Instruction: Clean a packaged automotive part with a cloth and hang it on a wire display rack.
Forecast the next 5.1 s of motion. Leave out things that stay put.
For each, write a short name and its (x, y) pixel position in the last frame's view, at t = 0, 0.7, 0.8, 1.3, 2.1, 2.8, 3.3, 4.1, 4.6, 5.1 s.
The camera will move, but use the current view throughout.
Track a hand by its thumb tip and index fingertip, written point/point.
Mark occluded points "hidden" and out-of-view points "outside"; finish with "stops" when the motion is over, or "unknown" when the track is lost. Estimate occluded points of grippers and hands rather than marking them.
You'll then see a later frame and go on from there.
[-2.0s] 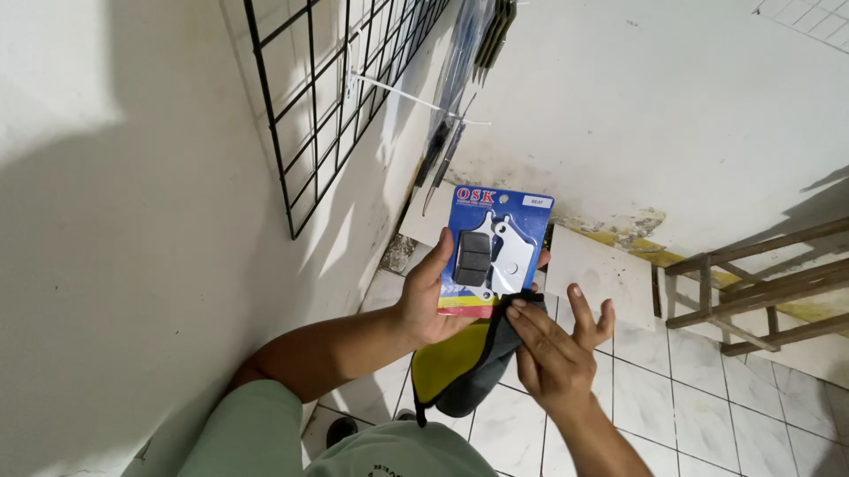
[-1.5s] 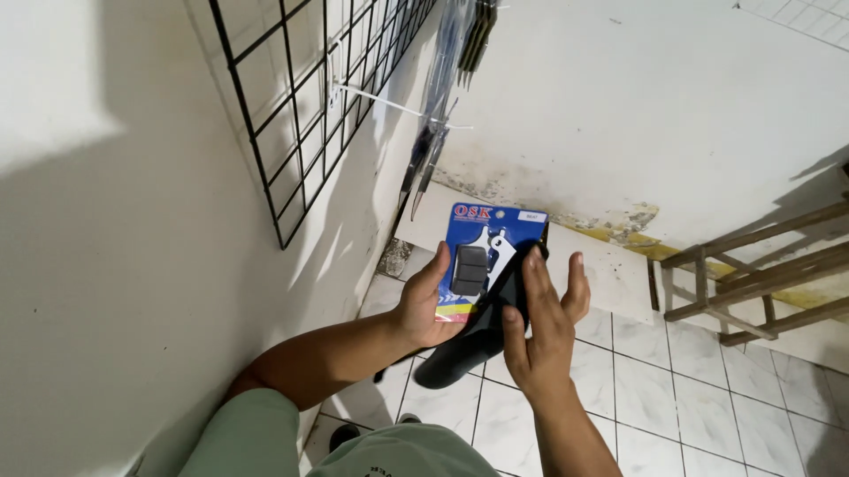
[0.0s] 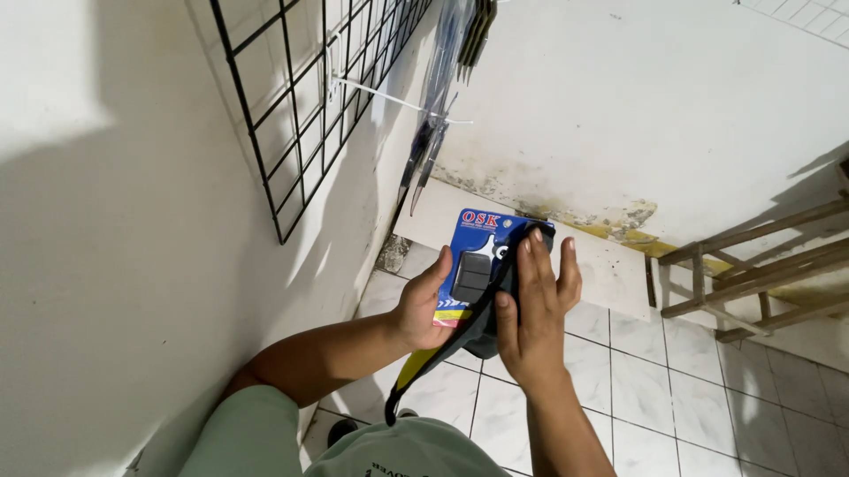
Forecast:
blue OSK brake pad package: (486, 270) (485, 271) (484, 273) (483, 276) (486, 276) (500, 280) (533, 251) (513, 260) (522, 281) (511, 261)
grey and yellow cloth: (487, 315) (485, 315) (485, 314) (484, 316) (498, 320) (490, 327) (518, 304) (542, 310) (525, 354) (508, 319)
left hand: (445, 252)/(493, 247) (448, 248)/(496, 250) (447, 255)/(495, 250) (450, 260)/(492, 258) (470, 273)/(513, 292) (462, 264)/(495, 255) (507, 286)/(509, 257) (492, 260)/(482, 267) (507, 296)/(506, 275) (499, 274)/(497, 251)
right hand: (497, 294)/(519, 242) (499, 297)/(524, 247) (494, 291)/(517, 238) (504, 273)/(501, 260) (516, 254)/(537, 225) (545, 264)/(558, 235) (595, 251)/(598, 238) (583, 287)/(577, 256) (582, 285)/(572, 299) (545, 298)/(551, 277)

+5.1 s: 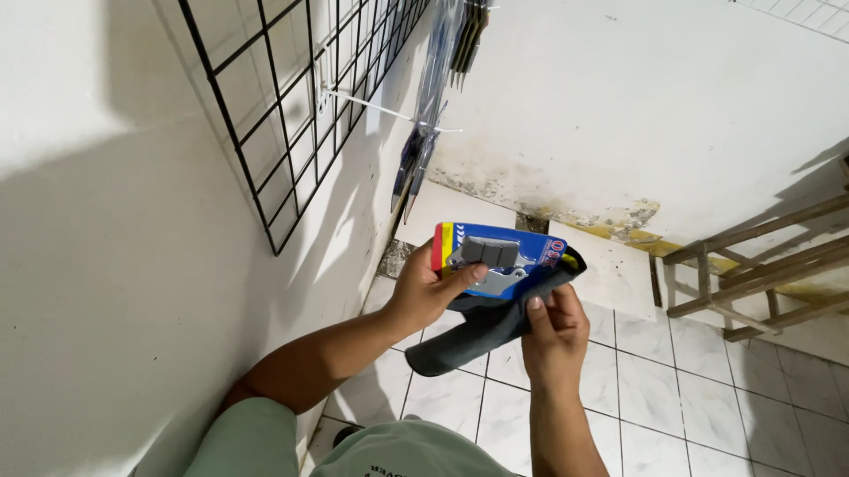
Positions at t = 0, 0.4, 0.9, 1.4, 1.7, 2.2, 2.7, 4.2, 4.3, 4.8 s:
blue OSK brake pad package: (496, 261) (504, 284) (505, 281) (505, 281) (495, 273) (495, 272) (494, 269) (496, 243) (497, 242) (502, 251)
grey and yellow cloth: (497, 319) (525, 332) (515, 328) (518, 327) (508, 325) (505, 321) (505, 314) (465, 327) (473, 320) (507, 300)
left hand: (484, 275)/(482, 251) (496, 298)/(496, 283) (495, 296)/(493, 278) (493, 298)/(494, 276) (485, 287)/(485, 270) (485, 288)/(486, 267) (488, 290)/(487, 262) (483, 258)/(462, 201) (484, 258)/(463, 200) (495, 272)/(485, 211)
right hand: (533, 298)/(539, 277) (560, 274)/(570, 262) (536, 280)/(547, 283) (540, 276)/(543, 284) (523, 283)/(533, 281) (521, 278)/(532, 278) (531, 267)/(534, 270) (500, 267)/(499, 275) (504, 267)/(502, 275) (543, 238)/(541, 248)

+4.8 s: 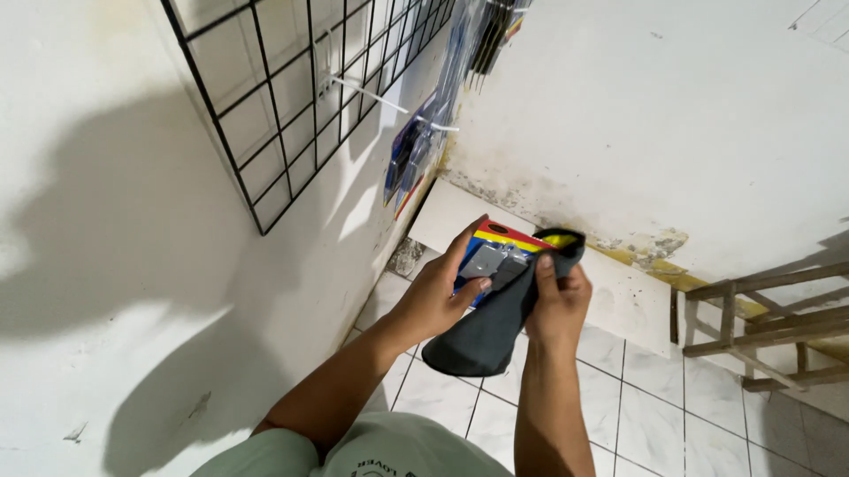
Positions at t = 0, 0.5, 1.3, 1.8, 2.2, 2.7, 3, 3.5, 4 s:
blue OSK brake pad package: (496, 262) (492, 251) (502, 254) (470, 242) (477, 233) (487, 228) (486, 222) (455, 234) (438, 240)
grey and yellow cloth: (499, 315) (481, 315) (499, 309) (454, 309) (470, 288) (488, 280) (465, 299) (475, 280) (458, 296)
left hand: (486, 283)/(483, 219) (481, 268)/(460, 200) (490, 279)/(473, 214) (457, 263)/(439, 191) (468, 252)/(453, 180) (477, 250)/(458, 174) (476, 239)/(450, 164) (452, 255)/(438, 183) (436, 262)/(419, 187)
right hand: (546, 255)/(542, 265) (518, 267)/(512, 278) (543, 253)/(538, 261) (501, 258)/(496, 266) (535, 231)/(527, 238) (543, 215)/(536, 225) (515, 242)/(507, 251) (492, 215)/(499, 212) (493, 212)/(489, 223)

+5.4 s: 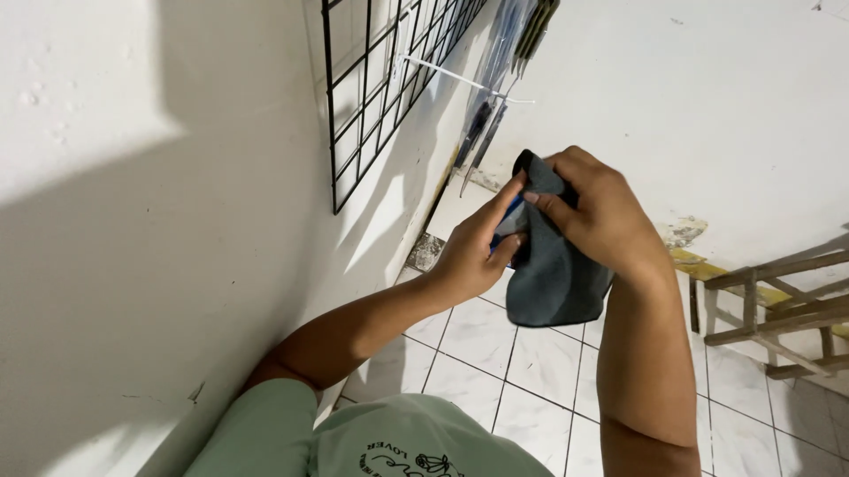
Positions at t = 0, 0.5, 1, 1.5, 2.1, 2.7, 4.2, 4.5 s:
blue OSK brake pad package: (511, 220) (513, 218) (509, 224) (521, 214) (532, 214) (519, 226) (523, 224) (520, 212)
grey and yellow cloth: (554, 254) (553, 254) (551, 249) (549, 251) (566, 263) (564, 250) (549, 247) (523, 268)
left hand: (515, 235)/(520, 177) (518, 235)/(518, 175) (518, 238)/(508, 171) (521, 231)/(504, 151) (526, 225)/(521, 155) (521, 238)/(526, 181) (520, 241)/(511, 173) (508, 229)/(492, 164)
right hand: (536, 201)/(534, 183) (541, 200)/(537, 194) (523, 194)/(535, 194) (547, 189)/(553, 196) (573, 210)/(567, 170) (536, 203)/(559, 198) (594, 185)/(576, 195) (572, 215)/(548, 215)

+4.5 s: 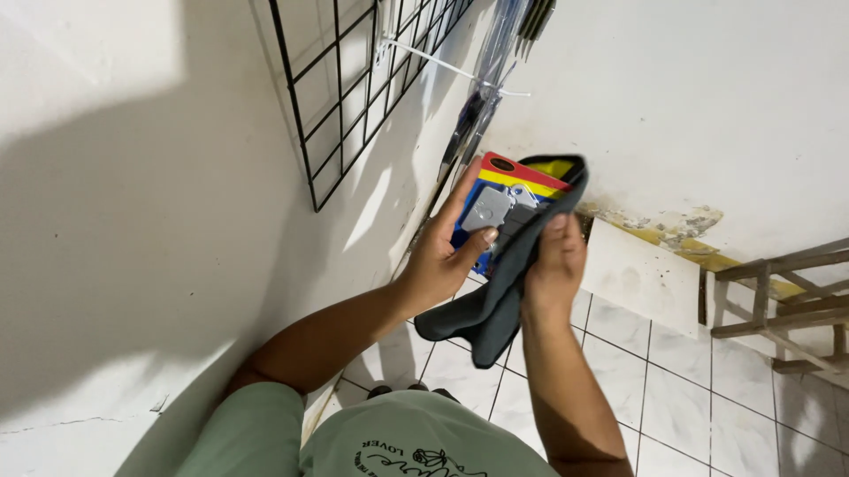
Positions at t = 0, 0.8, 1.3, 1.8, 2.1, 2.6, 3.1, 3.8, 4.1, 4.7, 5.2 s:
blue OSK brake pad package: (507, 213) (517, 227) (520, 231) (517, 236) (518, 239) (517, 233) (509, 221) (509, 225) (499, 211) (523, 271) (520, 273)
grey and yellow cloth: (512, 269) (531, 270) (537, 269) (543, 268) (543, 265) (540, 262) (526, 271) (511, 280) (476, 299) (579, 293) (560, 299)
left hand: (493, 231)/(478, 159) (508, 249)/(495, 178) (508, 252)/(498, 184) (509, 260)/(499, 199) (510, 261)/(499, 202) (508, 257)/(500, 203) (497, 237)/(471, 160) (493, 240)/(464, 161) (487, 234)/(444, 159) (503, 269)/(516, 246) (512, 286)/(513, 267)
right hand: (566, 215)/(542, 212) (569, 209)/(570, 216) (599, 212)/(583, 228) (581, 210)/(578, 222) (582, 215)/(580, 228) (576, 217)/(571, 221) (570, 209)/(553, 210) (562, 214)/(541, 224) (528, 244)/(514, 247) (563, 262)/(569, 259) (558, 255)/(565, 250)

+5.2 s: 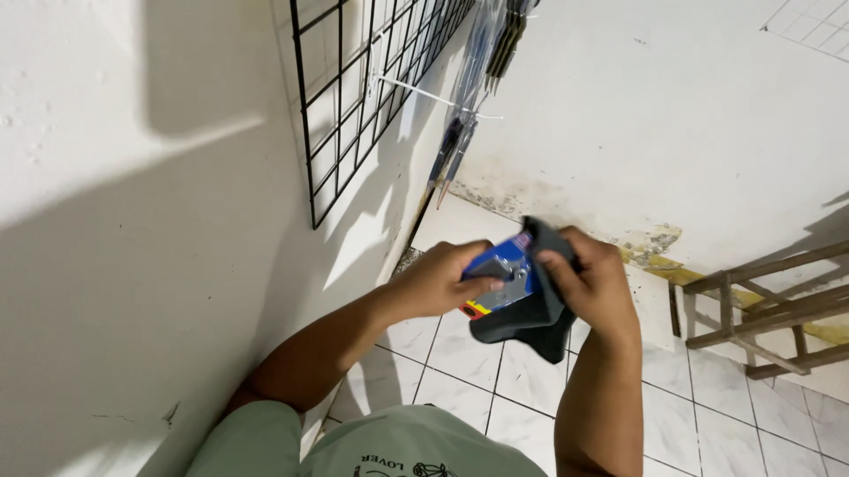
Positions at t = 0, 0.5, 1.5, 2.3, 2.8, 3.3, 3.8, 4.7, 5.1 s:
blue OSK brake pad package: (503, 277) (504, 260) (506, 261) (508, 264) (497, 273) (492, 270) (495, 253) (491, 248) (507, 218)
grey and yellow cloth: (540, 299) (510, 300) (548, 277) (570, 261) (521, 268) (519, 258) (525, 293) (500, 304) (476, 328)
left hand: (496, 288)/(496, 272) (502, 270)/(500, 254) (496, 268)/(494, 254) (497, 274)/(498, 258) (499, 284)/(503, 258) (495, 277)/(499, 248) (490, 264)/(496, 236) (489, 257)/(490, 232) (507, 228)/(504, 207)
right hand: (535, 259)/(540, 255) (535, 244)/(538, 248) (613, 199)/(590, 216) (618, 214)/(600, 200) (519, 237)/(517, 219) (500, 238)/(507, 214) (525, 239)/(532, 203) (531, 230)/(522, 233) (514, 256)/(505, 267)

